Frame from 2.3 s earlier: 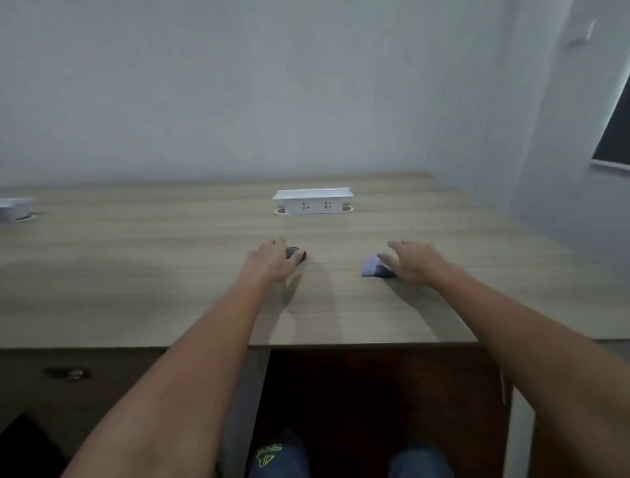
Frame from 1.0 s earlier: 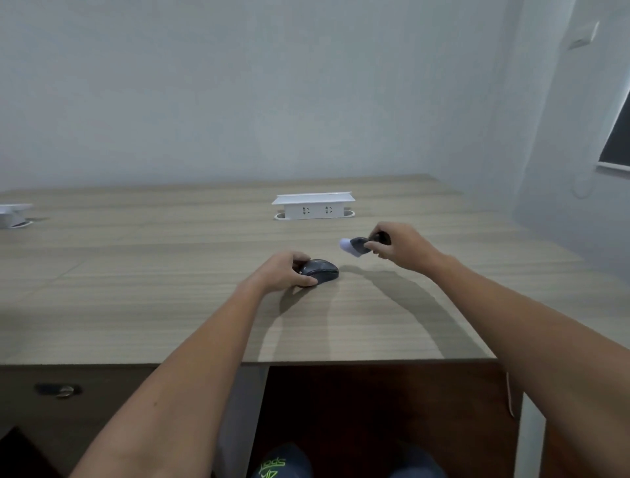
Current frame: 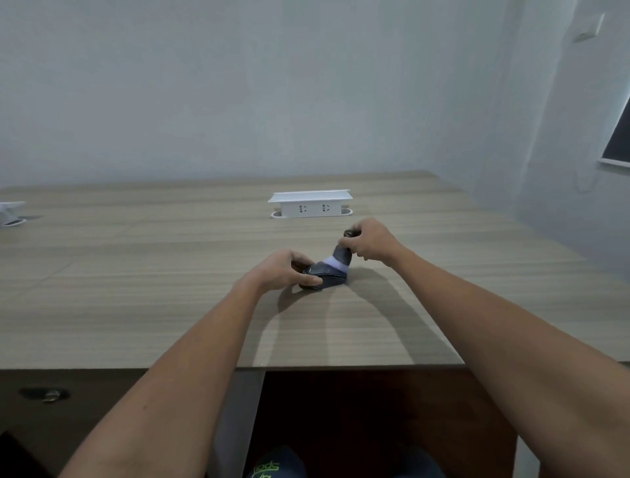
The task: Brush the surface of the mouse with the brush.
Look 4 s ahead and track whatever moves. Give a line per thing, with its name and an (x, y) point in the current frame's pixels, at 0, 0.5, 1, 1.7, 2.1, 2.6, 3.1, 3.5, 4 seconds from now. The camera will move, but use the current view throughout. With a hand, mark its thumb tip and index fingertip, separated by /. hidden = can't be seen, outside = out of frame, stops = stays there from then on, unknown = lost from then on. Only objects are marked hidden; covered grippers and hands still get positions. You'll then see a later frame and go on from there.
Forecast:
dark-handled brush with pale bristles: (343, 253) (343, 246) (361, 253) (355, 252) (348, 259) (354, 253) (357, 257) (349, 249) (349, 253)
right hand: (346, 244)/(353, 250) (347, 239)/(354, 248) (360, 248)/(365, 253) (356, 244)/(362, 250) (351, 250)/(356, 257) (354, 248)/(362, 255) (354, 252)/(364, 258) (350, 244)/(353, 248) (348, 247)/(351, 253)

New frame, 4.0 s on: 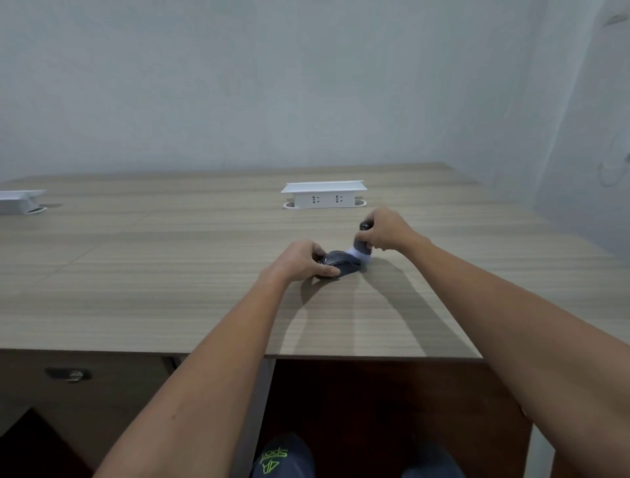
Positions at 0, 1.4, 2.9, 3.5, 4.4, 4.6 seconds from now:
dark-handled brush with pale bristles: (363, 243) (354, 243) (369, 242) (378, 251) (362, 256) (355, 258)
left hand: (339, 272)/(329, 271) (338, 273)/(329, 267) (335, 261)/(327, 267) (336, 257)/(334, 261) stops
right hand: (363, 238)/(366, 244) (359, 238)/(364, 245) (372, 237)/(375, 246) (375, 246)/(376, 249) (360, 247)/(363, 253) (359, 248)/(362, 255)

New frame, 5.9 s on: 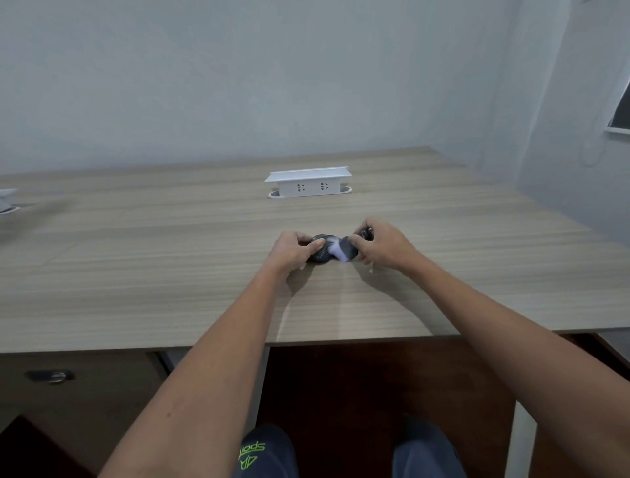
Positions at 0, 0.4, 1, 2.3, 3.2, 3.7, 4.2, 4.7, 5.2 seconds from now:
black computer mouse: (323, 249) (324, 248) (324, 248) (331, 254) (336, 255) stops
dark-handled brush with pale bristles: (349, 246) (360, 238) (358, 238) (350, 230) (362, 226) (363, 233) (354, 228) (371, 230) (356, 237)
left hand: (323, 240)/(321, 246) (320, 239)/(319, 245) (320, 239)/(319, 243) (318, 257)/(319, 225) (326, 267)/(334, 243) (328, 267)/(333, 246) (335, 268)/(331, 250) stops
right hand: (353, 238)/(358, 240) (360, 233)/(366, 234) (358, 234)/(365, 236) (353, 221)/(359, 227) (362, 220)/(363, 227) (363, 229)/(365, 237) (357, 224)/(357, 230) (366, 226)/(366, 228) (359, 228)/(360, 236)

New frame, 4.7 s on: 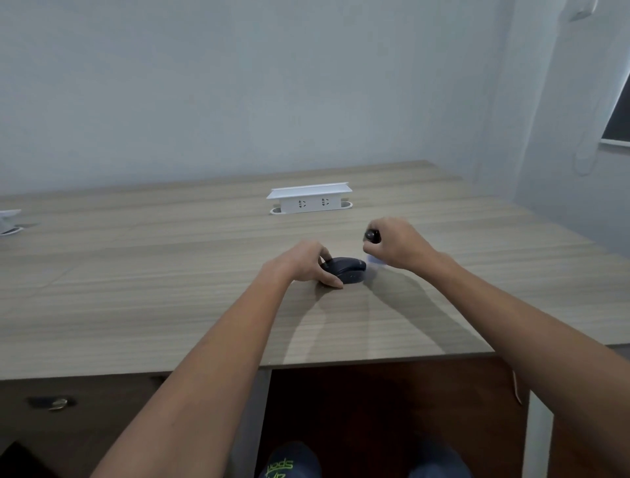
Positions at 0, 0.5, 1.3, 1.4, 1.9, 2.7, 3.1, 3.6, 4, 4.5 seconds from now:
dark-handled brush with pale bristles: (374, 247) (360, 255) (360, 241) (359, 246) (365, 241) (385, 255) (367, 266) (382, 256) (360, 269) (383, 254)
left hand: (342, 285)/(332, 269) (343, 284)/(331, 268) (345, 284)/(333, 272) (345, 285)/(333, 273) (349, 285)/(331, 273) (340, 264)/(343, 256) (340, 261)/(343, 254) stops
right hand: (369, 243)/(369, 246) (362, 246)/(364, 254) (366, 234)/(367, 243) (362, 236)/(364, 244) (367, 237)/(373, 246) (381, 251)/(381, 252) (366, 260)/(365, 262) (377, 250)/(378, 252) (361, 264)/(359, 263) (377, 249)/(375, 252)

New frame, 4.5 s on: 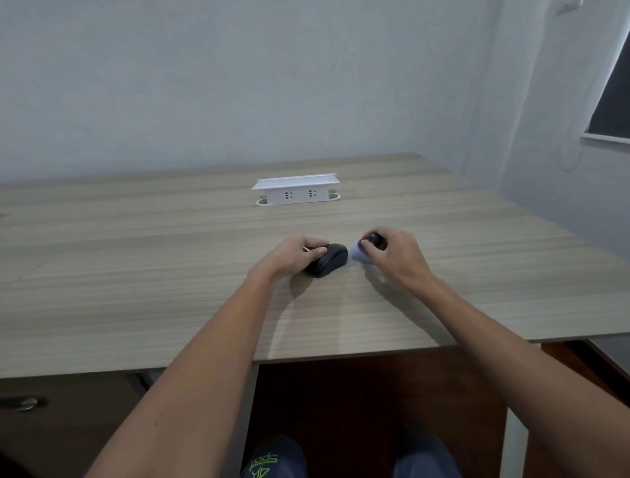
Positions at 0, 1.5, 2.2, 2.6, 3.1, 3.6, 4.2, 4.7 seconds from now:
dark-handled brush with pale bristles: (369, 246) (344, 255) (354, 249) (366, 243) (356, 251) (344, 260) (353, 253) (361, 242)
right hand: (363, 241)/(361, 244) (350, 251)/(348, 251) (355, 246)/(354, 246) (364, 241)/(364, 241) (354, 250)/(353, 249) (349, 258)/(347, 256) (354, 251)/(351, 251) (360, 238)/(359, 243)

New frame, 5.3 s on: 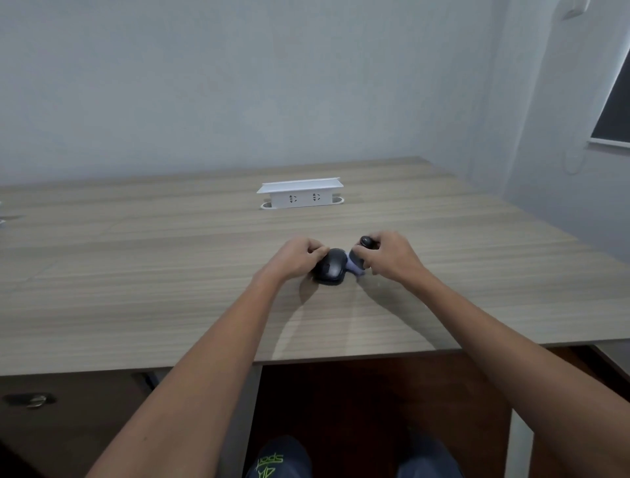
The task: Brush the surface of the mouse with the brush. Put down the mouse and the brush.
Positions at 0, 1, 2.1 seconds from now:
black computer mouse: (331, 267) (335, 270) (317, 260)
left hand: (325, 248)/(317, 264) (322, 280)/(337, 250) (318, 265)/(303, 253)
right hand: (362, 253)/(365, 261) (356, 258)/(353, 258) (366, 257)/(364, 248)

